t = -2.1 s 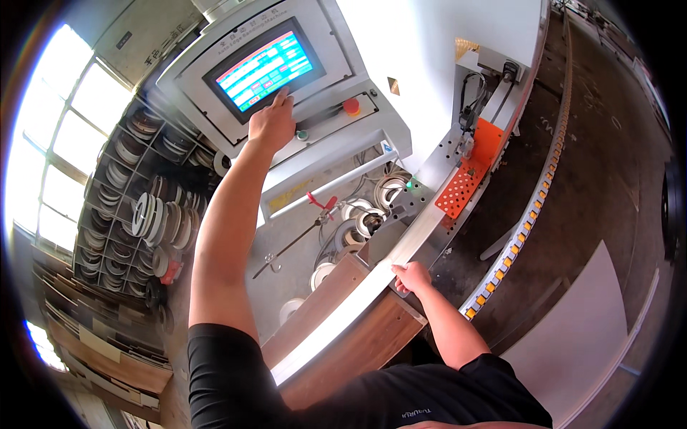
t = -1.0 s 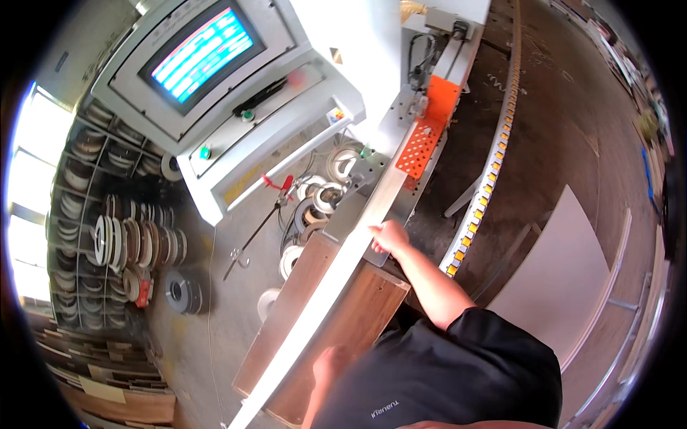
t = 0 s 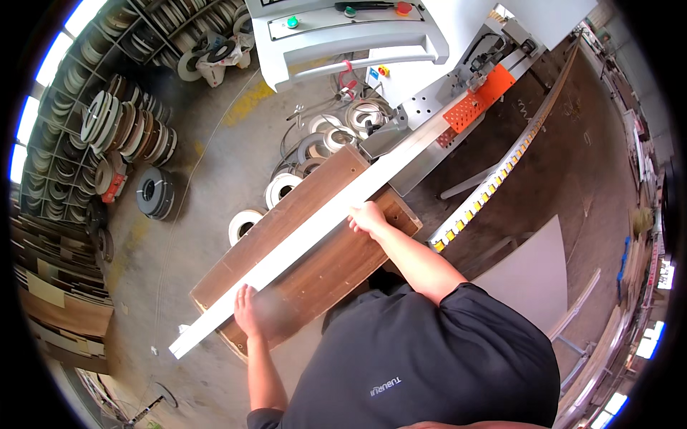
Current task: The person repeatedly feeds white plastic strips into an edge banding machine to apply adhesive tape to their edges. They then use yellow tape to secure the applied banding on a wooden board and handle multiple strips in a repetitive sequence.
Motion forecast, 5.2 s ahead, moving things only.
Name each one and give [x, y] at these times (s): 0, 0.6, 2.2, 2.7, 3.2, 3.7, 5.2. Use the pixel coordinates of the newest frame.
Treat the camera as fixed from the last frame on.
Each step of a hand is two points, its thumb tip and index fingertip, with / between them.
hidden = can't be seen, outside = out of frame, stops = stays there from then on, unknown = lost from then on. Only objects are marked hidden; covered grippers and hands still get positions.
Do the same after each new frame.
pair of long white strips: [333, 213] [339, 217] [349, 197] [386, 169] [419, 144] [425, 129] hidden
left hand: [259, 299]/[249, 287] [291, 270]/[285, 260] [290, 326]/[286, 323] [313, 249]/[314, 241] [343, 211]/[345, 202] [374, 174]/[381, 160] [407, 410]/[406, 401]
right hand: [347, 206]/[350, 217] [392, 177]/[396, 192] [334, 227]/[341, 243] [364, 196]/[368, 210] [414, 303]/[412, 314] [355, 384]/[355, 381] [367, 423]/[367, 417]

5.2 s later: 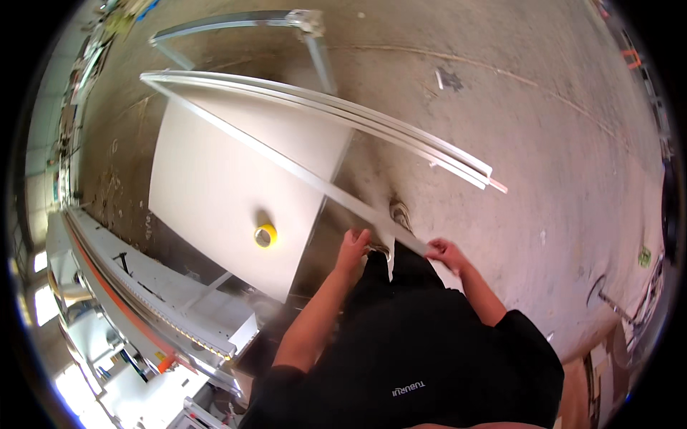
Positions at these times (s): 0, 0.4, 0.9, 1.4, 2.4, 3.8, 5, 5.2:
pair of long white strips: [317, 182] [268, 202] [284, 239] [310, 261] [280, 331] [283, 340] [285, 360] [289, 357]
yellow tape roll: [265, 236] [265, 236] [265, 236] [265, 236] [265, 236] [265, 236] [261, 240] [237, 265]
left hand: [367, 231]/[362, 229] [319, 251]/[315, 252] [385, 359]/[378, 359] [392, 387]/[387, 388] [341, 395]/[340, 400] [312, 387]/[302, 394] [293, 386]/[288, 394] [296, 385]/[290, 393]
right hand: [425, 256]/[426, 245] [380, 262]/[382, 253] [304, 243]/[310, 239] [249, 269]/[259, 269] [217, 360]/[221, 358] [260, 337]/[259, 330] [281, 233]/[282, 224] [257, 256]/[256, 248]

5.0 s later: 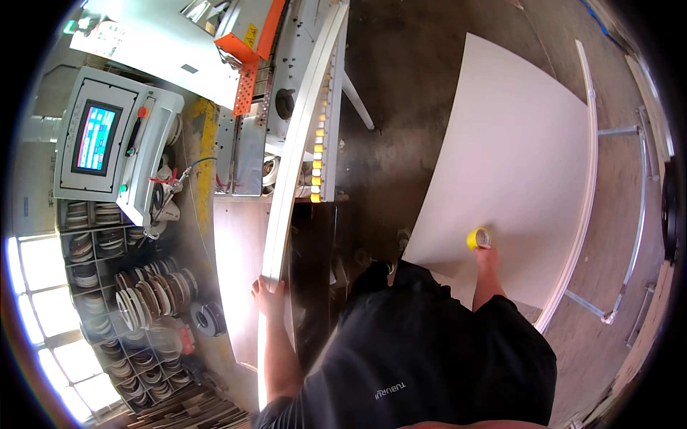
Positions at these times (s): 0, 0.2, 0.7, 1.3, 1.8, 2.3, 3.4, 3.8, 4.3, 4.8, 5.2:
pair of long white strips: [279, 225] [286, 229] [301, 235] [335, 206] stops
yellow tape roll: [479, 238] [463, 219] [321, 200] [261, 224] [278, 151] [265, 147] [264, 168] [266, 167] [270, 166] [274, 172] [293, 176]
left hand: [281, 284]/[260, 276] [284, 286]/[263, 277] [293, 273]/[284, 262] [290, 242]/[277, 225] [313, 173]/[304, 166] [298, 167]/[289, 158] [286, 183]/[276, 173] [286, 183]/[276, 173] [287, 180]/[276, 173] [290, 174]/[281, 187] [305, 185]/[293, 187]
right hand: [475, 248]/[480, 245] [461, 230]/[466, 226] [349, 214]/[348, 206] [302, 233]/[300, 222] [301, 147]/[295, 133] [288, 128]/[283, 125] [278, 144]/[283, 146] [279, 143]/[287, 145] [281, 146]/[287, 145] [275, 150]/[277, 140] [286, 157]/[286, 151]

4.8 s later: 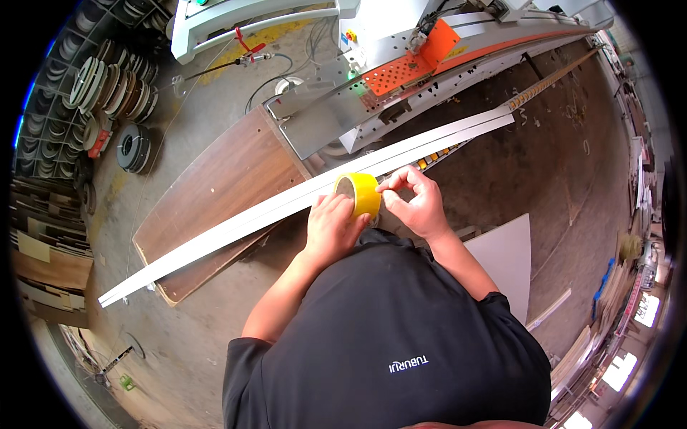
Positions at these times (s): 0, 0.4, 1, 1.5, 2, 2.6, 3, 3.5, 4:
yellow tape roll: [357, 196] [362, 210] [256, 235] [207, 327] [217, 304] [242, 166] stops
length of clear tape: hidden hidden [420, 223] [443, 406] [413, 421] [463, 419] [544, 317] [433, 153] [423, 155]
left hand: [368, 216]/[351, 217] [364, 232]/[354, 221] [267, 249]/[264, 235] [211, 372]/[217, 393] [210, 331]/[200, 356] [257, 169]/[240, 147] [483, 303]/[491, 301] [377, 168]/[376, 179] [370, 168]/[366, 181]
right hand: [384, 194]/[394, 190] [379, 201]/[385, 196] [558, 195]/[558, 193] [629, 317]/[625, 311] [636, 338]/[628, 331] [628, 324]/[629, 311] [623, 205]/[616, 207] [477, 131]/[477, 134] [465, 133]/[467, 137]

